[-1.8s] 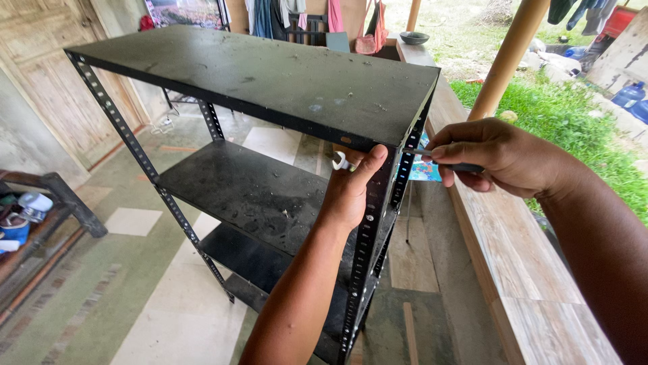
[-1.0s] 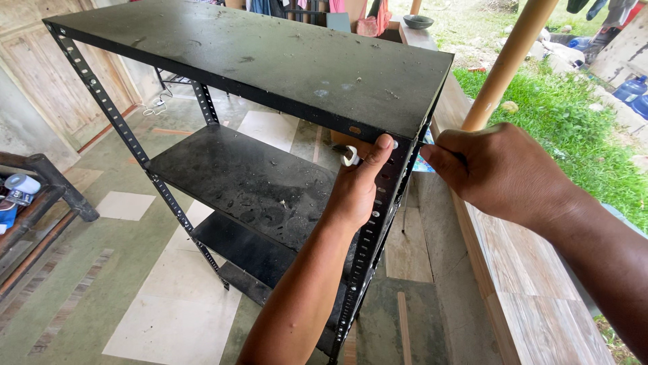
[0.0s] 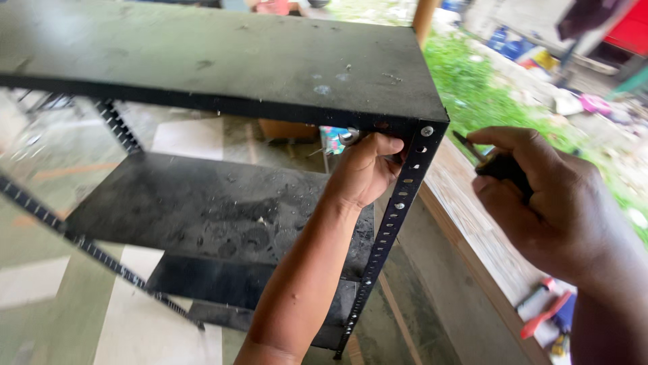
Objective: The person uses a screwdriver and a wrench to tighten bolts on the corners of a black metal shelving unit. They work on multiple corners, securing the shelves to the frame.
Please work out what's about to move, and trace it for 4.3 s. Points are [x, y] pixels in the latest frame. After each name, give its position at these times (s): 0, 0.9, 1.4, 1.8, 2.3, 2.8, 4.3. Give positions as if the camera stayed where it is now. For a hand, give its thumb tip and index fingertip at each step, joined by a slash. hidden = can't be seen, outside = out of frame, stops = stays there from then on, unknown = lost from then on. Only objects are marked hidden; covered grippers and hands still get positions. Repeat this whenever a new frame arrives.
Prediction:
black and yellow stubby screwdriver: [496, 166] [445, 172] [436, 167] [430, 151] [445, 154] [441, 151] [428, 161]
small silver wrench: [350, 137] [402, 140] [398, 172] hidden hidden hidden hidden
small silver bolt with nut: [427, 131] [427, 131] [429, 140] [432, 135] [430, 131] [429, 127] [414, 124]
left hand: [394, 143]/[403, 135] [436, 148]/[441, 153] [408, 171]/[427, 165] [384, 154]/[400, 148] [403, 140]/[399, 152] [400, 143]/[410, 154] [411, 142]/[430, 141]
right hand: [482, 183]/[485, 146] [439, 141]/[439, 143] [416, 161]/[430, 198] [430, 141]/[436, 161] [428, 146]/[439, 159] [423, 147]/[435, 154] [409, 149]/[451, 145]

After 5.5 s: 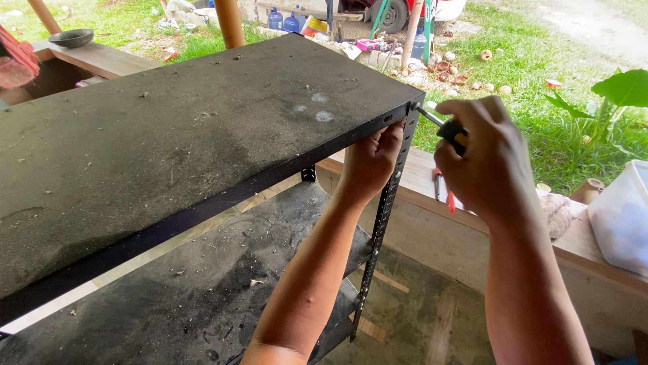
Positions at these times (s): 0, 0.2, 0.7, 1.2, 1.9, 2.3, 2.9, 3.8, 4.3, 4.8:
black and yellow stubby screwdriver: [449, 132] [441, 127] [431, 136] [445, 112] [439, 114] [442, 116] [439, 114] [442, 113] [434, 113] [433, 116]
left hand: [398, 125]/[406, 124] [395, 127]/[397, 138] [398, 118]/[392, 129] [397, 115]/[396, 131] [394, 113]/[394, 127] [390, 115]/[393, 125] [395, 114]/[393, 126] [394, 112]/[393, 129] [390, 112]/[389, 124] [391, 111]/[390, 124]
right hand: [444, 142]/[441, 113] [439, 138]/[433, 113] [431, 141]/[419, 101] [423, 99]/[432, 122] [422, 109]/[427, 126] [424, 112]/[429, 120] [421, 112]/[428, 115] [422, 108]/[421, 127] [417, 113]/[427, 118] [420, 114]/[427, 114]

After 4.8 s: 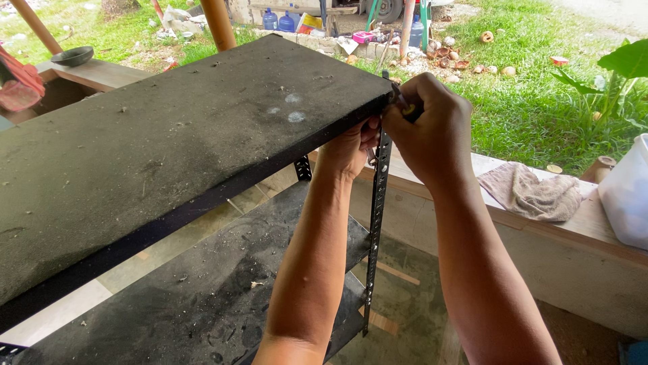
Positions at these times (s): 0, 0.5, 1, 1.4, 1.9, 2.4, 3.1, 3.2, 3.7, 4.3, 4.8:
black and yellow stubby screwdriver: [407, 105] [406, 106] [421, 110] [370, 187] [333, 229] [276, 301] [262, 295] [267, 295] [324, 284] [455, 209] [446, 121]
small silver wrench: [371, 155] [371, 155] [372, 157] [325, 203] [283, 251] [242, 311] [236, 306] [234, 303] [237, 282] [364, 147] hidden
small silver bolt with nut: hidden hidden hidden [342, 179] [306, 228] [262, 293] [246, 298] [246, 299] [245, 305] [243, 311] [243, 311]
left hand: [370, 104]/[370, 117] [369, 105]/[369, 116] [367, 105]/[369, 119] [331, 179]/[334, 176] [301, 237]/[302, 231] [257, 301]/[255, 297] [235, 312]/[234, 307] [234, 308]/[234, 307] [240, 289]/[235, 271] [372, 158]/[361, 138] [371, 124]/[374, 112]
right hand: [393, 105]/[401, 104] [394, 104]/[401, 101] [400, 109]/[413, 111] [348, 187]/[356, 182] [310, 237]/[312, 233] [263, 291]/[268, 301] [249, 299]/[253, 298] [256, 300]/[260, 300] [319, 296]/[307, 272] [454, 219]/[433, 204] [447, 132]/[433, 117]

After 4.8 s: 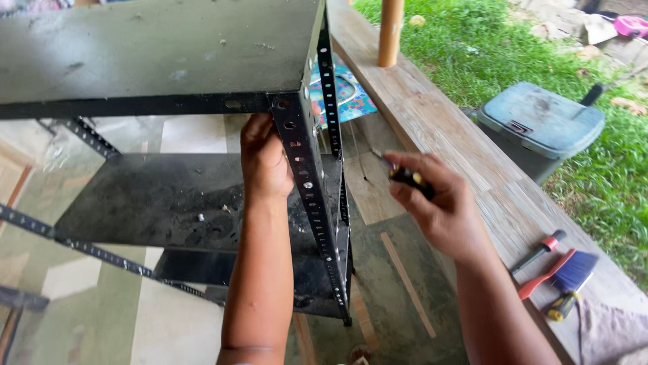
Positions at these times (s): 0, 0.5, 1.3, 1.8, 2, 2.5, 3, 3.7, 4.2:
black and yellow stubby screwdriver: [406, 176] [373, 107] [392, 94] [376, 105] [392, 97] [369, 88] [393, 98] [418, 100] [412, 81]
left hand: [290, 122]/[298, 110] [293, 123]/[292, 113] [291, 126]/[286, 117] [309, 125]/[314, 123] [299, 115]/[306, 125] [306, 118]/[318, 122] [314, 146]/[312, 127] [311, 130]/[309, 136] [309, 128]/[314, 126]
right hand: [395, 190]/[391, 161] [362, 118]/[348, 96] [383, 100]/[365, 82] [379, 91]/[352, 89] [382, 74]/[343, 89] [356, 103]/[365, 112] [371, 91]/[376, 105] [399, 93]/[403, 107] [397, 94]/[403, 98]

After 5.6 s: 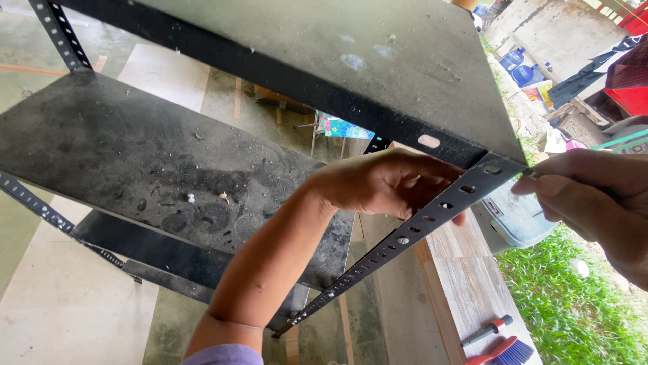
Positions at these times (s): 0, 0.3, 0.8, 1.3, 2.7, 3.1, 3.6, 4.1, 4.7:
black and yellow stubby screwdriver: [567, 190] [557, 203] [558, 172] [534, 174] [570, 183] [564, 185] [561, 189] [570, 189] [562, 184]
small silver wrench: hidden [400, 198] [408, 188] [417, 177] [363, 171] [371, 165] [372, 166] [374, 168] hidden
left hand: [428, 220]/[472, 182] [416, 229]/[467, 220] [435, 217]/[455, 212] [435, 215]/[451, 212] [351, 173]/[352, 169] [383, 158]/[384, 170] [422, 149]/[417, 167] [384, 132]/[387, 140] [445, 140]/[448, 111]
right hand: [553, 182]/[529, 187] [529, 183]/[528, 204] [524, 176]/[523, 184] [533, 185]/[529, 187] [544, 184]/[521, 189] [547, 188]/[520, 190] [536, 189]/[515, 192] [548, 190]/[518, 187] [537, 186]/[514, 184]

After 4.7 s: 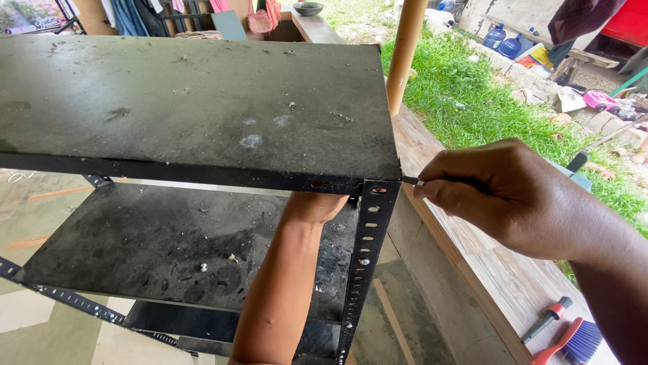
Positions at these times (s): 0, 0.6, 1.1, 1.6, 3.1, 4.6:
black and yellow stubby screwdriver: [451, 184] [447, 183] [451, 180] [449, 183] [441, 188] [481, 187]
left hand: [358, 171]/[357, 145] [362, 197]/[355, 156] [368, 182]/[368, 158] [363, 173]/[360, 160] [396, 212]/[375, 224] [401, 211]/[380, 224]
right hand: [426, 192]/[420, 192] [424, 192]/[421, 196] [428, 187]/[421, 193] [424, 193]/[423, 194] [429, 206]/[420, 206] [468, 202]/[472, 151]

